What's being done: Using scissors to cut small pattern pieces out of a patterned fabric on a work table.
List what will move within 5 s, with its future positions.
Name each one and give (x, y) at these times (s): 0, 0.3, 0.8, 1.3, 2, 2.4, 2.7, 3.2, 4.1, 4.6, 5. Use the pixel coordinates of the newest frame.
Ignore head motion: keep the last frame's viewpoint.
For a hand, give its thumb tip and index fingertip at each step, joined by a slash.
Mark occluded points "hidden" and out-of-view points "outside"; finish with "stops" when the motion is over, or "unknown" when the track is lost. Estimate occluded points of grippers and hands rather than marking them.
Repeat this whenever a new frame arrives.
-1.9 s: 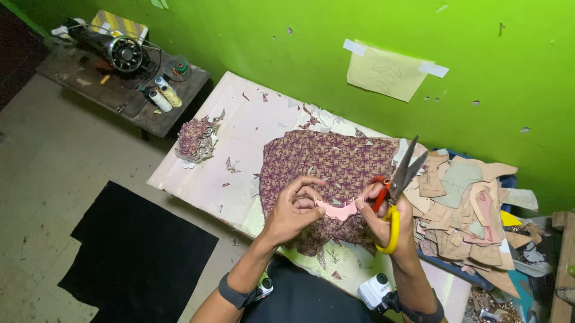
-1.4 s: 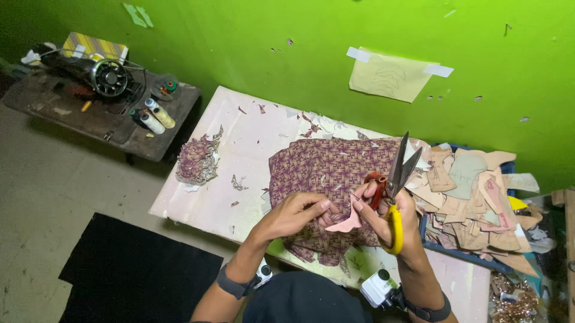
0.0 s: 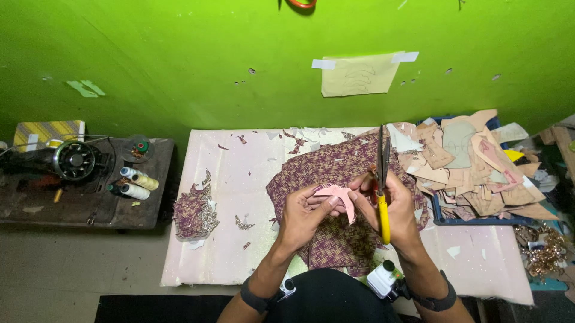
scissors with red and yellow handles: (381, 187) (377, 191) (384, 186) (376, 185) (369, 188) (370, 191) (366, 188) (373, 190) (374, 181) (367, 192) (374, 219)
small pink scalloped pattern template: (339, 193) (339, 194) (339, 192) (333, 188) (324, 187) (324, 187) (322, 188) (331, 189) (330, 190) (319, 188) (318, 180)
small cut piece of purple patterned fabric: (335, 188) (336, 187) (335, 187) (321, 185) (323, 183) (323, 183) (322, 184) (332, 184) (332, 186) (322, 183) (322, 176)
left hand: (336, 199)/(339, 190) (335, 200)/(341, 192) (328, 190)/(337, 189) (335, 196)/(329, 182) (330, 195)/(321, 181) (333, 196)/(320, 180) (330, 196)/(316, 181) (318, 186)/(325, 184) (334, 201)/(325, 188) (326, 191)/(314, 184) (329, 186)/(314, 177)
right hand: (352, 194)/(363, 185) (351, 198)/(355, 186) (354, 199)/(364, 190) (350, 195)/(356, 185) (343, 202)/(352, 194) (345, 202)/(354, 195) (344, 203)/(353, 195) (350, 204)/(360, 197) (352, 200)/(362, 193) (348, 207)/(357, 199) (369, 231)/(368, 229)

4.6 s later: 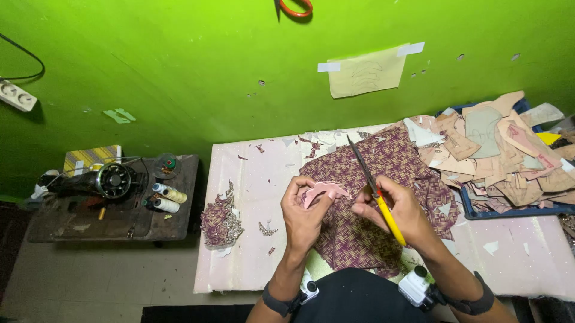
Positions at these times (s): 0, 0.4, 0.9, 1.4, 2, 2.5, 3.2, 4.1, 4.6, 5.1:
scissors with red and yellow handles: (374, 190) (383, 218) (373, 222) (372, 222) (371, 222) (372, 225) (383, 201) (390, 199) (394, 198) (377, 221)
small pink scalloped pattern template: (323, 188) (322, 181) (329, 185) (330, 187) (324, 187) (331, 195) (347, 209) (354, 199) (353, 212) (345, 208)
small cut piece of purple patterned fabric: (326, 184) (325, 177) (331, 180) (331, 183) (325, 183) (332, 190) (346, 205) (353, 194) (351, 198) hidden
left hand: (331, 191)/(318, 185) (333, 186)/(317, 178) (341, 189)/(325, 181) (343, 193)/(328, 183) (336, 191)/(321, 184) (344, 202)/(331, 191) (353, 222)/(347, 207) (348, 199)/(345, 190) (350, 202)/(350, 195) (344, 198)/(340, 183)
right hand: (355, 206)/(364, 198) (378, 229)/(379, 228) (368, 233)/(370, 232) (369, 236)/(372, 236) (371, 240)/(383, 243) (370, 242)/(375, 237) (361, 221)/(367, 208) (365, 213)/(376, 207) (367, 210)/(378, 206) (369, 233)/(380, 229)

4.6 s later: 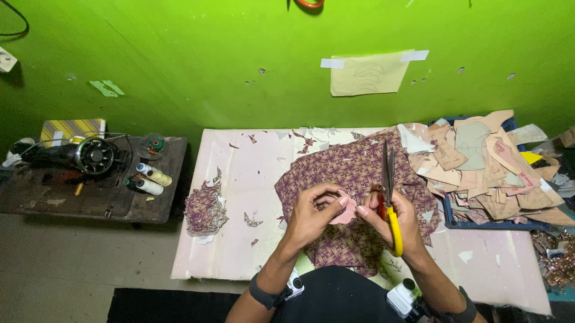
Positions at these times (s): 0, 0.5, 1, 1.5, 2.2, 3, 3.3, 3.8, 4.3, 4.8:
scissors with red and yellow handles: (388, 199) (370, 222) (363, 220) (391, 197) (387, 192) (357, 212) (357, 211) (358, 210) (367, 214) (371, 214)
small pink scalloped pattern template: (348, 211) (340, 206) (341, 204) (345, 207) (344, 202) (338, 194) (338, 193) (340, 193) (354, 201) (358, 203)
left hand: (345, 200)/(345, 194) (340, 196)/(336, 182) (339, 194)/(336, 184) (346, 200)/(346, 188) (341, 194)/(342, 183) (336, 186)/(333, 174) (337, 185)/(334, 174) (340, 185)/(337, 174) (352, 194)/(352, 179) (357, 196)/(358, 181)
right hand: (361, 210)/(372, 206) (361, 232)/(372, 229) (355, 228)/(361, 230) (364, 209)/(373, 206) (360, 203)/(373, 201) (353, 227)/(352, 223) (353, 228)/(352, 224) (354, 231)/(354, 234) (370, 234)/(366, 235) (370, 238)/(373, 236)

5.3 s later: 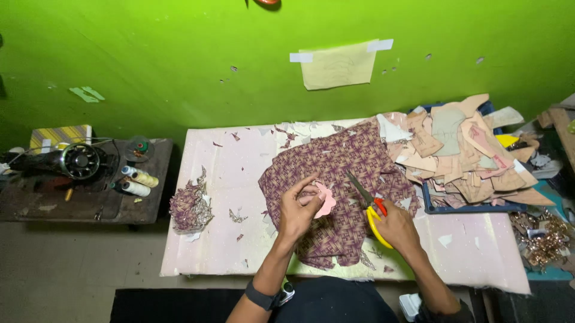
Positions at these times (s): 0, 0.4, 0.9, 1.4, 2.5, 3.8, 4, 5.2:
scissors with red and yellow handles: (370, 201) (365, 212) (364, 208) (358, 207) stops
small pink scalloped pattern template: (327, 202) (342, 200) (338, 236) (303, 250) (178, 272) hidden hidden (265, 246)
small cut piece of purple patterned fabric: hidden hidden (332, 243) (294, 276) (182, 289) (172, 200) (160, 196) hidden
left hand: (323, 197)/(317, 175) (334, 198)/(332, 192) (332, 233)/(324, 235) (280, 275)/(282, 269) (173, 301)/(172, 288) (169, 204)/(170, 202) (153, 199)/(153, 189) (254, 249)/(256, 248)
right hand: (364, 211)/(379, 206) (378, 224)/(379, 211) (366, 221)/(377, 216) (304, 253)/(303, 249) (182, 279)/(183, 276) (177, 198)/(180, 200) (177, 197)/(188, 192) (270, 249)/(270, 252)

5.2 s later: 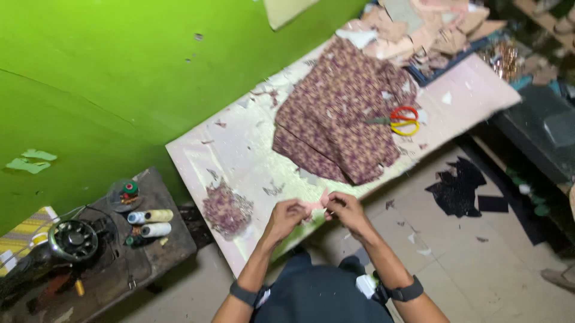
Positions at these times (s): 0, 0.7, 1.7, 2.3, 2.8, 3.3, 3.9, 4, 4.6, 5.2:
scissors with red and yellow handles: (392, 121) (392, 121) (391, 142) (400, 143) (368, 137) (385, 127) (383, 121) (379, 122) (380, 125) (383, 126)
small pink scalloped pattern template: (316, 205) (412, 193) (377, 152) (357, 165) (368, 164) (381, 153) hidden hidden hidden (391, 154)
large purple patterned fabric: (341, 112) (341, 112) (341, 112) (341, 112) (341, 112) (335, 135) (333, 128) (327, 128) (324, 137) (325, 135)
left hand: (308, 212)/(307, 211) (403, 194)/(398, 196) (372, 158)/(368, 159) (352, 173)/(350, 175) (363, 170)/(362, 171) (363, 193)/(334, 180) (297, 173)/(291, 180) (309, 180)/(312, 193) (347, 182)/(328, 191) (347, 170)/(347, 171)
right hand: (322, 204)/(323, 208) (431, 210)/(426, 209) (410, 147)/(406, 135) (406, 151)/(407, 146) (371, 158)/(372, 152) (387, 149)/(388, 140) (391, 140)/(389, 130) (390, 139)/(388, 130) (392, 142)/(390, 135) (397, 142)/(393, 133)

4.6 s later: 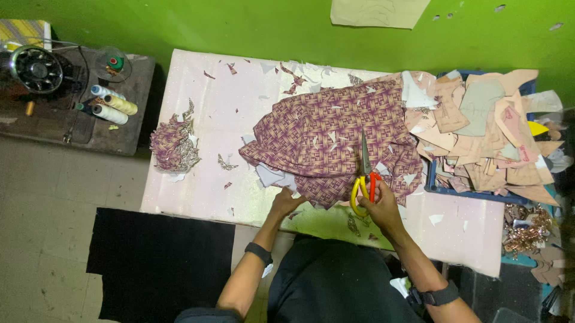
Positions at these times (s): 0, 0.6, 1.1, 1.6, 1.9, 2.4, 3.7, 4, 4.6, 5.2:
scissors with red and yellow handles: (367, 172) (375, 176) (376, 171) (402, 153) (405, 142) (405, 142) (420, 150) (410, 160) (400, 161) (398, 159)
small pink scalloped pattern template: hidden (352, 206) hidden hidden hidden hidden (376, 201) (376, 204) (362, 202) (363, 207)
large purple patterned fabric: (332, 141) (331, 140) (339, 136) (350, 133) (349, 131) (345, 133) (344, 125) stops
left hand: (308, 197)/(289, 191) (309, 188)/(309, 189) (318, 155)/(327, 153) (324, 136)/(336, 137) (343, 160)/(350, 163) (360, 181)/(357, 170) (351, 207)/(365, 178) (345, 211)/(361, 180) (343, 214)/(358, 176) (345, 218)/(362, 180)
right hand: (360, 197)/(365, 189) (366, 200)/(372, 189) (353, 193)/(367, 182) (359, 173)/(372, 168) (364, 164)/(378, 159) (372, 161)/(383, 154) (391, 195)/(401, 163) (377, 190)/(386, 173) (380, 191)/(386, 173) (382, 191)/(393, 164)

